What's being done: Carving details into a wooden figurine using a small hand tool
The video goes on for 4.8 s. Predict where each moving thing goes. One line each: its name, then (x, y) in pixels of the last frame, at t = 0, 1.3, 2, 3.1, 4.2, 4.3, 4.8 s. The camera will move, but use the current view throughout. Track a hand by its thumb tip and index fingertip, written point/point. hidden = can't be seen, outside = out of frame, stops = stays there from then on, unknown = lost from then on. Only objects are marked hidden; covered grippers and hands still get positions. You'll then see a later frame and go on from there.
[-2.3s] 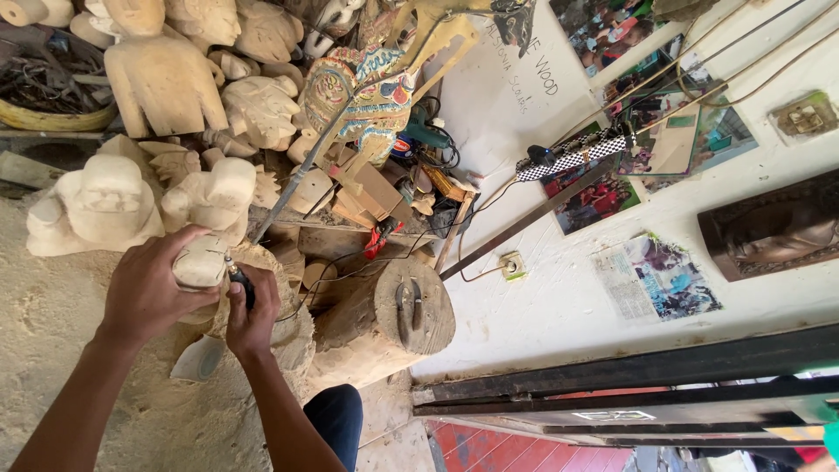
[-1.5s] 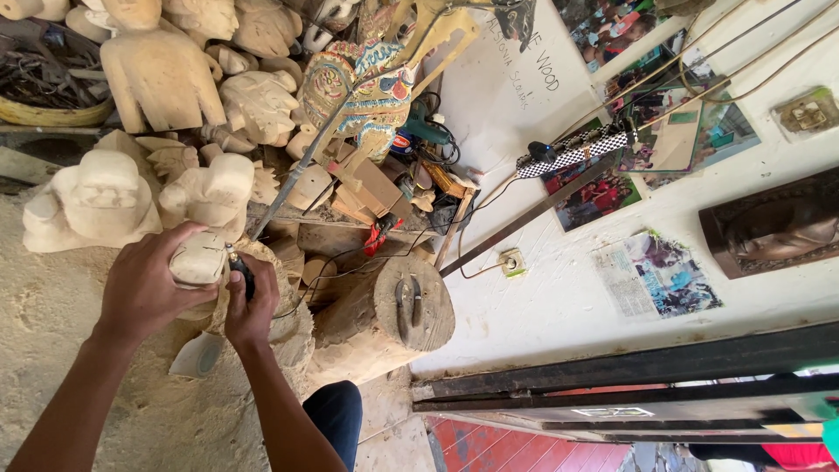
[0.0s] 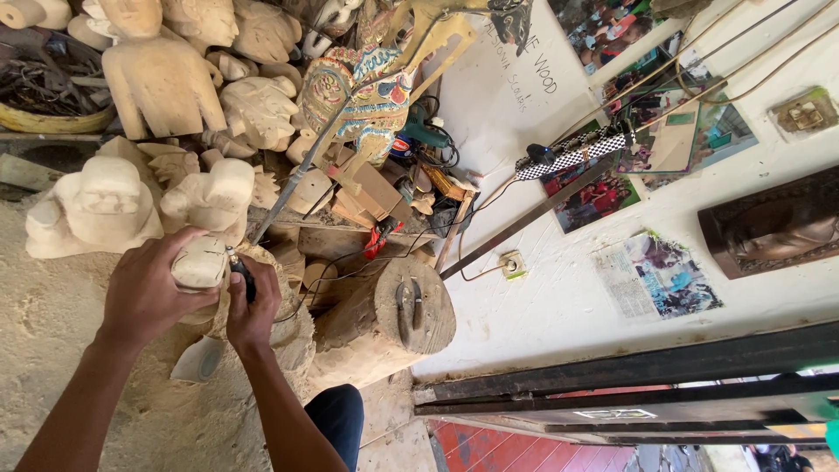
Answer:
black corded pen-like carving tool: (241, 271) (239, 288) (237, 293) (242, 285) (242, 281) (242, 282) (239, 288)
right hand: (237, 273)/(240, 256) (233, 289)/(236, 271) (233, 296)/(234, 278) (235, 288)/(242, 273) (236, 284)/(241, 270) (237, 286)/(241, 271) (234, 293)/(239, 276)

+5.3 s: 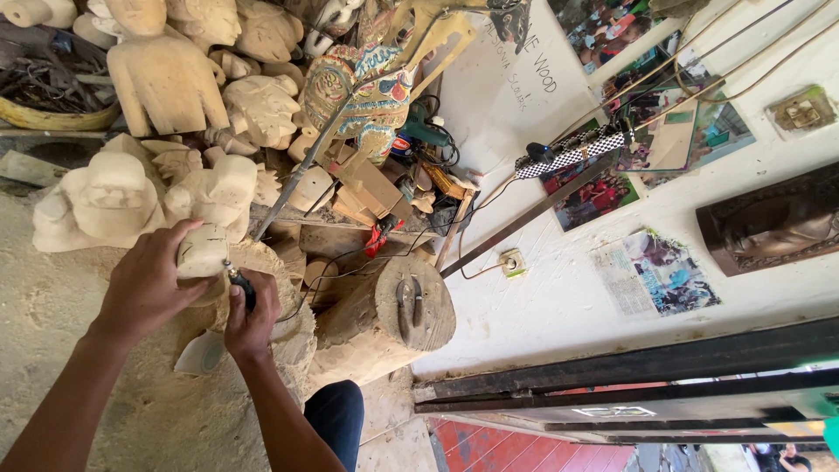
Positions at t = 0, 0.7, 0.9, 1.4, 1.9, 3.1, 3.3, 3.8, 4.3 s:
right hand: (237, 286)/(241, 272) (239, 278)/(243, 265) (238, 273)/(242, 260) (236, 271)/(242, 254) (237, 281)/(239, 264) (239, 269)/(243, 251) (239, 274)/(240, 256) (239, 281)/(240, 263) (239, 269)/(240, 252)

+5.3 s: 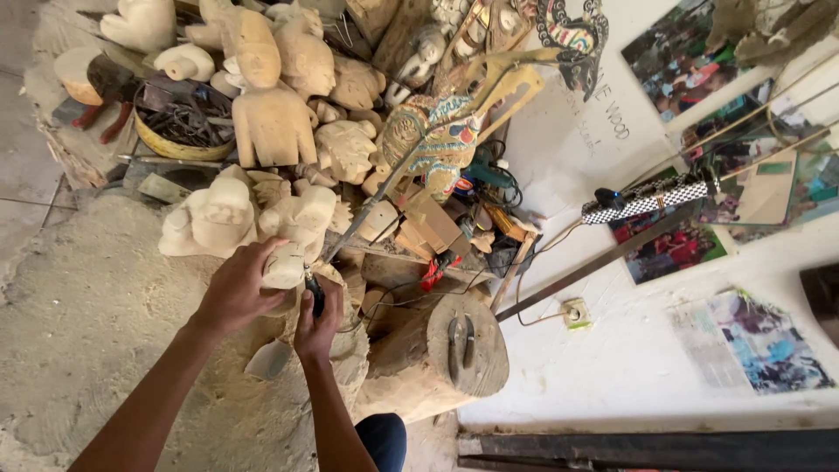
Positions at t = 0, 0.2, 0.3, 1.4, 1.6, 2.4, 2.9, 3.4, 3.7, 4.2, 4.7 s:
black corded pen-like carving tool: (313, 287) (316, 283) (321, 284) (299, 302) (301, 299) (317, 285) (317, 282) (322, 282) (324, 281) (320, 281) (315, 279)
left hand: (285, 296)/(284, 240) (291, 292)/(287, 235) (292, 295)/(290, 238) (281, 299)/(285, 238) (282, 299)/(286, 241) (293, 286)/(295, 229) (299, 284)/(300, 225) (300, 281)/(299, 225) (292, 275)/(292, 221) (275, 279)/(294, 226) (274, 275)/(299, 221)
right hand: (311, 291)/(312, 274) (310, 284)/(315, 270) (313, 284)/(316, 269) (290, 307)/(297, 293) (295, 303)/(300, 290) (314, 284)/(321, 271) (312, 283)/(320, 268) (318, 281)/(324, 266) (317, 281)/(323, 265) (319, 284)/(319, 273) (315, 280)/(307, 275)

